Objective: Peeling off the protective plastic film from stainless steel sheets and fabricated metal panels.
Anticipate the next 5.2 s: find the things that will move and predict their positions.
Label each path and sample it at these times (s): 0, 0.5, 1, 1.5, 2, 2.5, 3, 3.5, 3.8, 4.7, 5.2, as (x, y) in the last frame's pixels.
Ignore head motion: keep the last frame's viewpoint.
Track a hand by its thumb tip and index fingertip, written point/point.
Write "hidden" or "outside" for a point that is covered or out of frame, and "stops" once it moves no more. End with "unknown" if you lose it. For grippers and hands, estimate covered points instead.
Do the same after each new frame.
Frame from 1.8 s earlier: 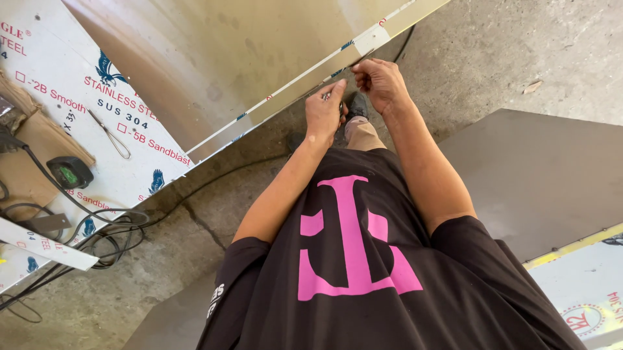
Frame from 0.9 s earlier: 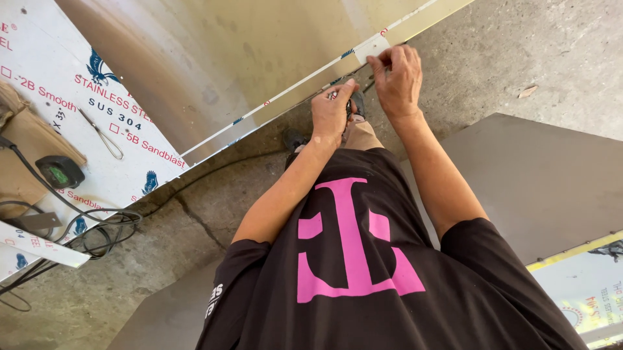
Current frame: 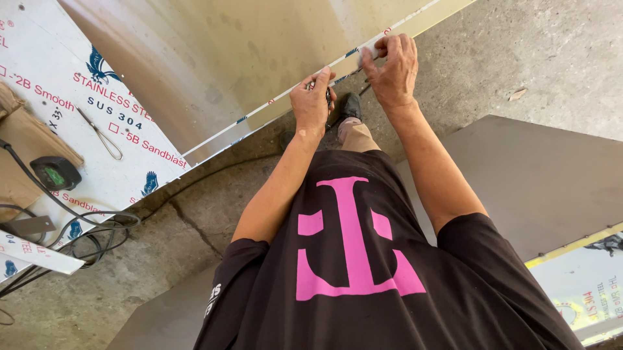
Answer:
bunch of dark metal bits: (323, 92) (322, 92) (321, 91) (320, 90) (320, 91) (320, 91) (318, 92) (319, 91) (320, 91) (340, 82) (375, 77)
thin metal scribing bit: (376, 58) hidden hidden hidden hidden hidden hidden hidden hidden hidden (438, 11)
left hand: (326, 70)/(334, 76) (325, 69)/(334, 76) (325, 68)/(334, 76) (323, 68)/(333, 76) (324, 69)/(334, 77) (321, 68)/(331, 76) (321, 68)/(331, 76) (322, 68)/(332, 77) (321, 68)/(330, 77) (346, 64)/(340, 60) (382, 57)/(359, 53)
right hand: (363, 53)/(380, 50) (365, 49)/(379, 49) (366, 49)/(380, 48) (362, 48)/(378, 48) (366, 50)/(379, 47) (373, 48)/(380, 47) (353, 50)/(360, 52) (357, 51)/(364, 47) (369, 48)/(373, 52) (383, 29)/(390, 28) (416, 15)/(424, 12)

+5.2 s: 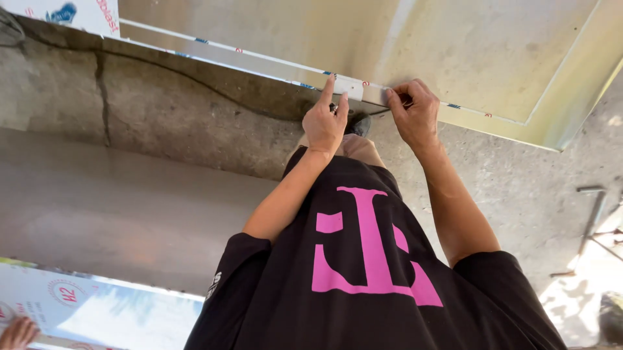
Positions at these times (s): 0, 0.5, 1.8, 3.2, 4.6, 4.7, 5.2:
small metal template plate with hole: (349, 88) (358, 89) (354, 95) (358, 94) (374, 111) (376, 112) (383, 124)
bunch of dark metal bits: (333, 107) (346, 102) (354, 112) (350, 112) (359, 135) (368, 133) (357, 146)
left hand: (349, 97)/(336, 79) (353, 87)/(341, 78) (360, 100)/(345, 100) (350, 103)/(347, 105) (364, 120)/(363, 121) (366, 116)/(374, 120) (365, 133)/(364, 136)
right hand: (390, 90)/(396, 94) (391, 103)/(397, 102) (373, 98)/(376, 94) (372, 90)/(372, 87) (383, 115)/(383, 113) (386, 119)/(385, 118) (384, 127)/(380, 120)

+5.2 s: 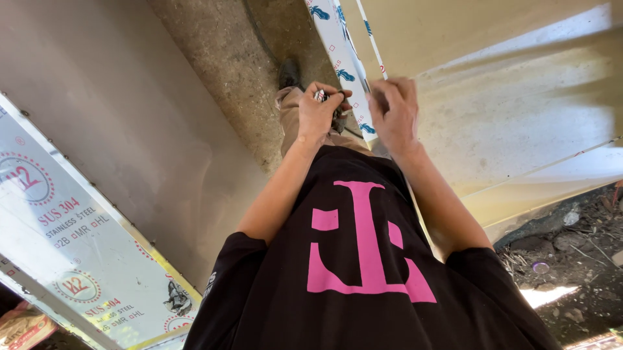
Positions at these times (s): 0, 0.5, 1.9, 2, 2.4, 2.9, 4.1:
small metal template plate with hole: (367, 95) (361, 111) hidden hidden hidden outside hidden
bunch of dark metal bits: (325, 98) (329, 78) outside outside outside outside outside
left hand: (343, 94)/(338, 96) (343, 70)/(346, 71) outside outside outside outside outside
right hand: (365, 100)/(370, 89) (361, 98)/(363, 73) outside outside outside outside outside

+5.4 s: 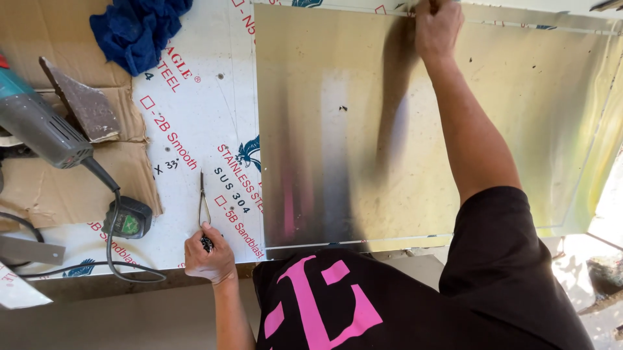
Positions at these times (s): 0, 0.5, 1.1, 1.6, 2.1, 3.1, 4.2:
bunch of dark metal bits: (207, 243) (208, 243) (208, 241) (208, 241) (208, 243) (212, 232) (182, 252)
left hand: (202, 222)/(204, 234) (202, 223)/(205, 234) (203, 222)/(204, 233) (203, 222)/(204, 233) (203, 223)/(204, 233) (192, 227)/(205, 220) (199, 235)/(186, 240)
right hand: outside/(422, 0) (407, 3)/(409, 7) (399, 5)/(403, 9) outside/(412, 1) (403, 0)/(407, 6) (218, 206)/(219, 203) (339, 17)/outside

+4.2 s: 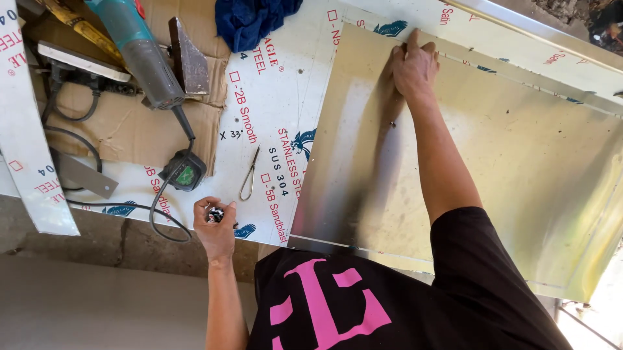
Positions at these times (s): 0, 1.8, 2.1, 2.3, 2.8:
bunch of dark metal bits: (214, 214) (213, 199) (209, 200) hidden hidden
left hand: (233, 203)/(220, 204) (219, 190)/(222, 194) (218, 196)/(221, 195) (176, 249)/(203, 251) outside
right hand: (401, 49)/(422, 29) (407, 19)/(415, 17) outside (315, 28)/(317, 30) outside

